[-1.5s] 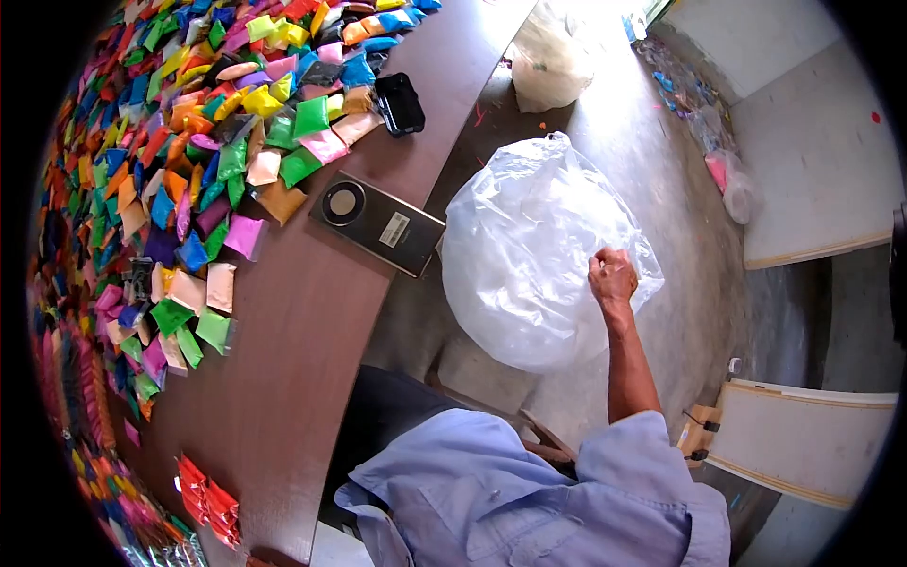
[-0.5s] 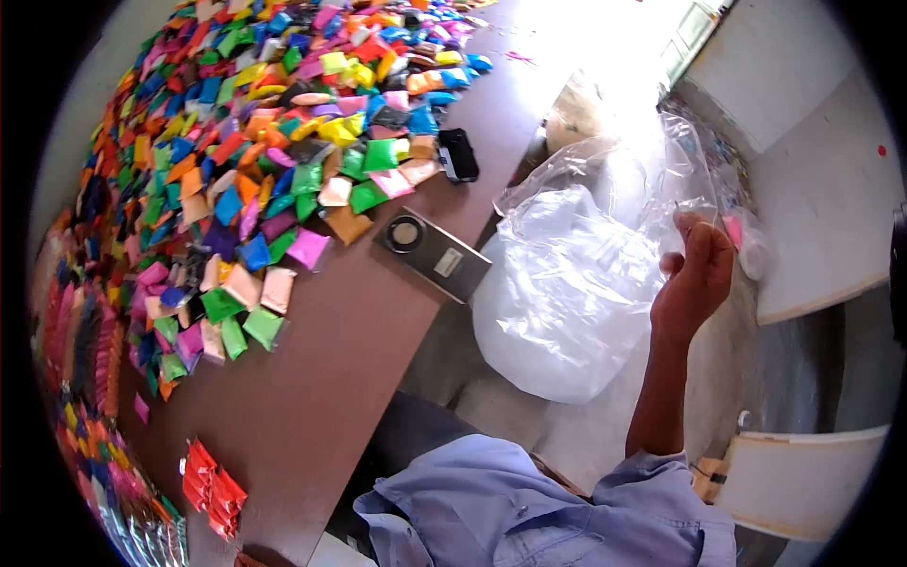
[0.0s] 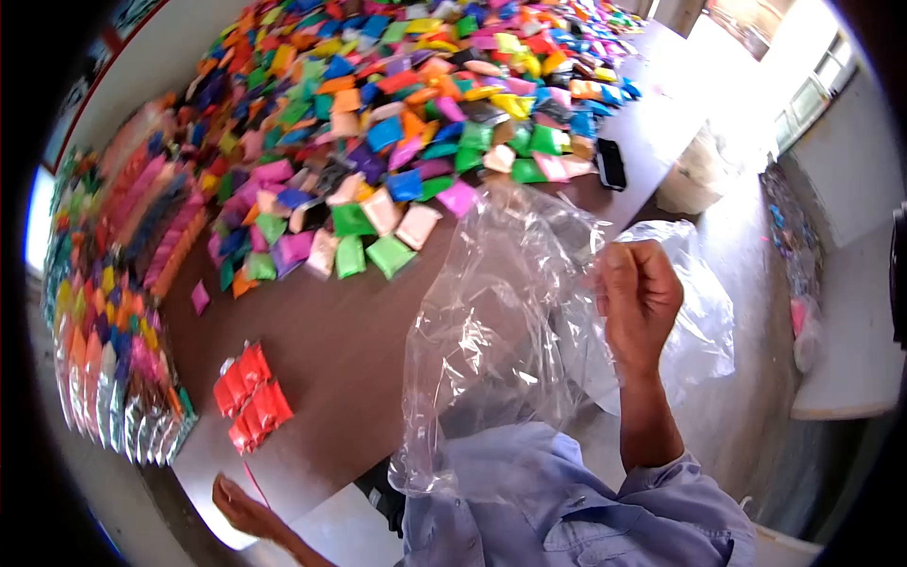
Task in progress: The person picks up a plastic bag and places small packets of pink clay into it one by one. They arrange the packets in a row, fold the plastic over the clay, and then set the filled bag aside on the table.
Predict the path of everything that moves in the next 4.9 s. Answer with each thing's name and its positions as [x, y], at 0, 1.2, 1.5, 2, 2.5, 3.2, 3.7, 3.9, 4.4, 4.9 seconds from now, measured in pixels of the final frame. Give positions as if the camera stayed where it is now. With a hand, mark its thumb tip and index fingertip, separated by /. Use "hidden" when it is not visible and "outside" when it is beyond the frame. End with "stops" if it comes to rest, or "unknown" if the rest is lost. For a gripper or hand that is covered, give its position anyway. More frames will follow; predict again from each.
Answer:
clear plastic bag: [496, 319] [388, 357] [399, 355] [384, 338] [388, 340] [384, 342] stops
left hand: [221, 478]/[218, 472] [454, 438]/[429, 396] [430, 427]/[402, 380] [426, 417]/[399, 372] [449, 420]/[412, 369] [478, 408]/[453, 351] [441, 375]/[437, 335] [448, 356]/[451, 320] [464, 351]/[474, 331] [457, 357]/[466, 330]
right hand: [611, 246]/[607, 260] [439, 288]/[483, 312] [460, 283]/[502, 303] [479, 369]/[482, 315] [470, 351]/[472, 344] [464, 364]/[466, 363] [458, 389]/[458, 380] [441, 403]/[443, 396] [443, 408]/[445, 398] [507, 322]/[506, 314]

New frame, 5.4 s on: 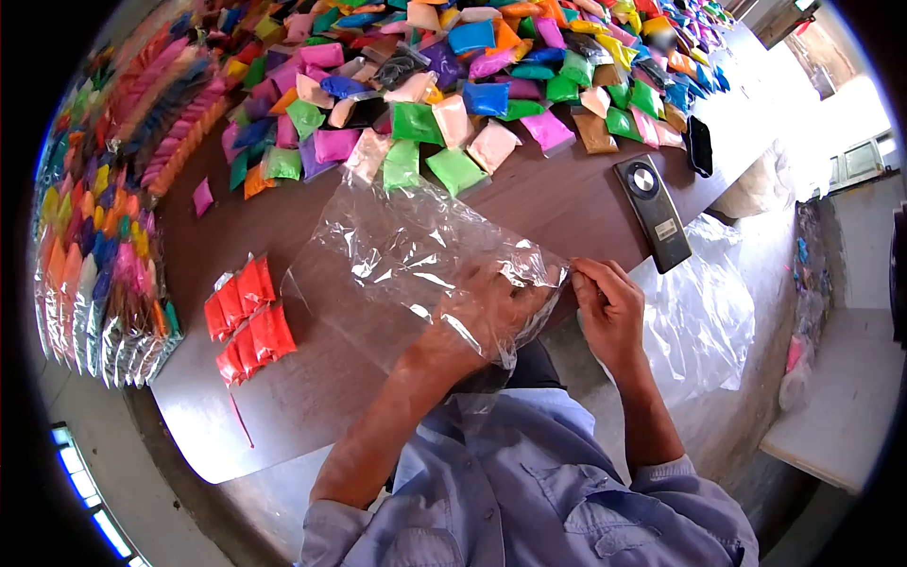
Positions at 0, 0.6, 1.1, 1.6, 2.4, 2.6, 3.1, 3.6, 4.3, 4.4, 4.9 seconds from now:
clear plastic bag: [422, 269] [427, 268] [420, 276] [427, 270] [422, 272] [422, 267] [419, 268] [391, 190] [371, 201] [359, 216] [354, 229]
left hand: [522, 303]/[544, 270] [454, 330]/[453, 306] [448, 334]/[455, 316] [417, 348]/[416, 332] [475, 255]/[474, 221] [448, 219]/[435, 180] [413, 183]/[386, 143] [398, 163]/[377, 111] [400, 281]/[389, 250] [401, 300]/[393, 270] [418, 290]/[436, 259]
right hand: [577, 272]/[574, 262] [578, 267]/[578, 256] [580, 266]/[579, 256] [580, 266]/[578, 255] [580, 270]/[578, 260] [580, 271]/[578, 264] [574, 277]/[572, 269] [534, 258]/[534, 248] [508, 243]/[505, 231] [505, 239]/[500, 228] [514, 235]/[502, 222]

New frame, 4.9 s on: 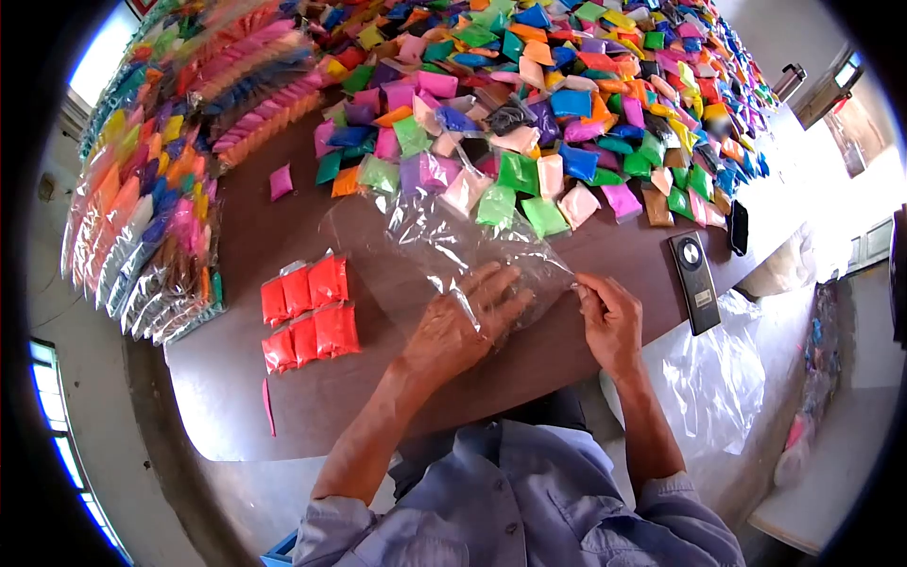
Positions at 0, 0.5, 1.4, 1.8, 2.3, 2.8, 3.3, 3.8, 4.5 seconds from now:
clear plastic bag: [446, 252] [448, 245] [451, 260] [459, 270] [485, 240] [496, 228] [487, 238] [469, 244] [457, 266]
left hand: [494, 319]/[517, 294] [488, 320]/[515, 300] [488, 279]/[490, 256] [396, 353]/[390, 339] [260, 396]/[252, 393] stops
right hand: [586, 285]/[578, 272] [584, 283]/[580, 272] [583, 281]/[580, 270] [584, 280]/[582, 271] [590, 273]/[588, 264] [594, 266]/[592, 258] [588, 271]/[586, 264] [582, 271]/[581, 262] [581, 276]/[581, 269]

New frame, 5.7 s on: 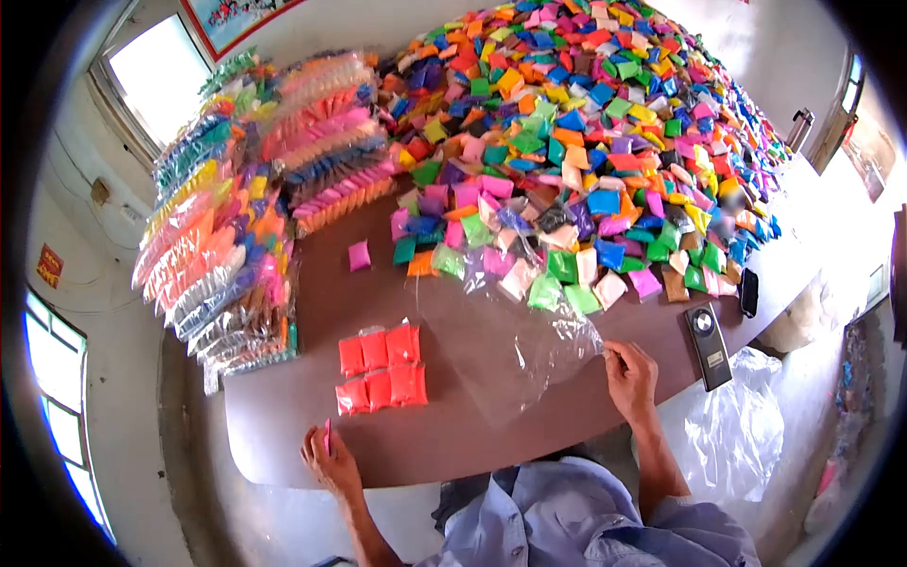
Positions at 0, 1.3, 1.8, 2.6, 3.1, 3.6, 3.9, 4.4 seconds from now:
clear plastic bag: [507, 340] [506, 333] [506, 333] [506, 341] [541, 345] stops
pink plastic clay knife: [327, 437] [324, 440] [324, 440] [461, 423] [479, 382] [493, 382] [516, 405] [507, 386]
left hand: [331, 428]/[325, 425] [522, 431]/[513, 400] [381, 435]/[369, 427] [453, 437]/[450, 433] [476, 391]/[471, 396] [483, 393]/[482, 391] [503, 414]/[501, 417] [492, 393]/[489, 396]
right hand: [611, 349]/[609, 341] [493, 445]/[491, 418] [499, 438]/[495, 418] [501, 434]/[499, 421] [528, 437]/[525, 425] [527, 435]/[524, 424] [527, 432]/[525, 424] [532, 434]/[531, 427]

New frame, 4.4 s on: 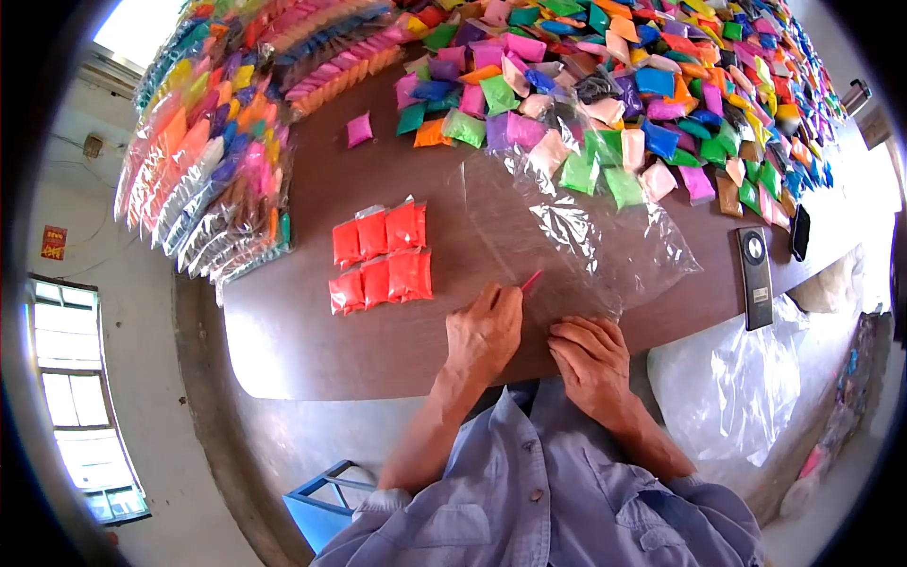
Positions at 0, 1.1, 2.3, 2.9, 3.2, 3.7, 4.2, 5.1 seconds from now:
pink plastic clay knife: [529, 285] [483, 220] [475, 223] [473, 221] [561, 294] [530, 266] [528, 280] [580, 322]
left hand: [510, 291]/[506, 295] [471, 235]/[469, 240] [467, 234]/[464, 242] [467, 233]/[464, 241] [540, 301]/[538, 308] [521, 279]/[517, 287] [513, 296]/[513, 301] [560, 329]/[555, 335]
right hand: [554, 347]/[554, 339] [577, 350]/[580, 345] [578, 348]/[580, 344] [580, 348]/[581, 344] [578, 346]/[579, 340] [586, 350]/[589, 342] stops

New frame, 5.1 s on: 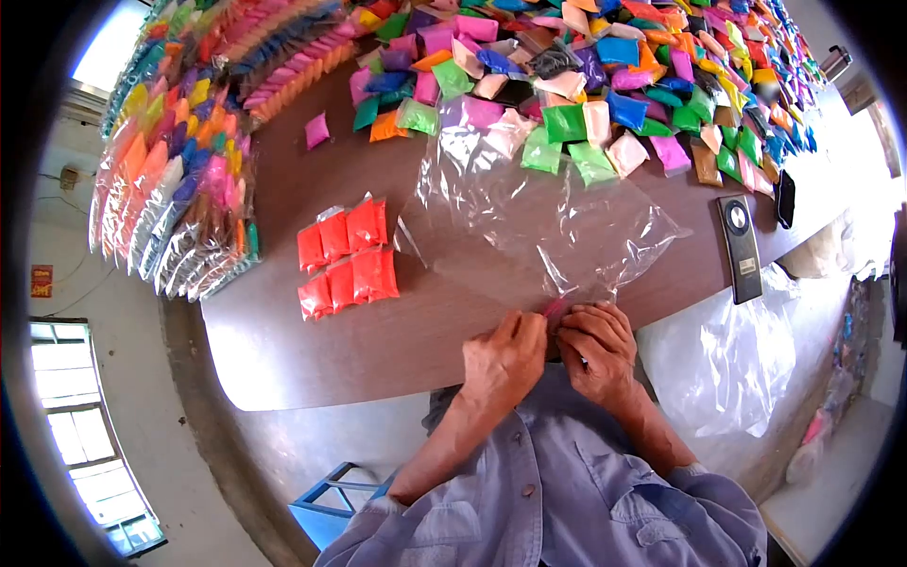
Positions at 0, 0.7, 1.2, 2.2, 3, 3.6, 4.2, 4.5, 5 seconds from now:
clear plastic bag: [536, 215] [543, 212] [541, 217] [544, 214] [546, 208] [564, 208] [571, 202] [566, 208] [577, 209]
pink plastic clay knife: [551, 310] [537, 310] [563, 325] [558, 310] [588, 274] [592, 269] [610, 266] [604, 256] [616, 263]
left hand: [533, 317]/[529, 324] [521, 319]/[515, 328] [544, 338]/[538, 345] [536, 321]/[533, 329] [573, 283]/[565, 287] [576, 280]/[581, 268] [589, 278]/[601, 267] [584, 271]/[592, 264] [595, 272]/[603, 263]
right hand: [563, 333]/[564, 329] [565, 338]/[567, 333] [566, 340]/[568, 334] [570, 338]/[574, 334] [571, 335]/[574, 331] [624, 294]/[631, 283] [620, 291]/[633, 273] [623, 294]/[629, 282] [619, 301]/[623, 281]

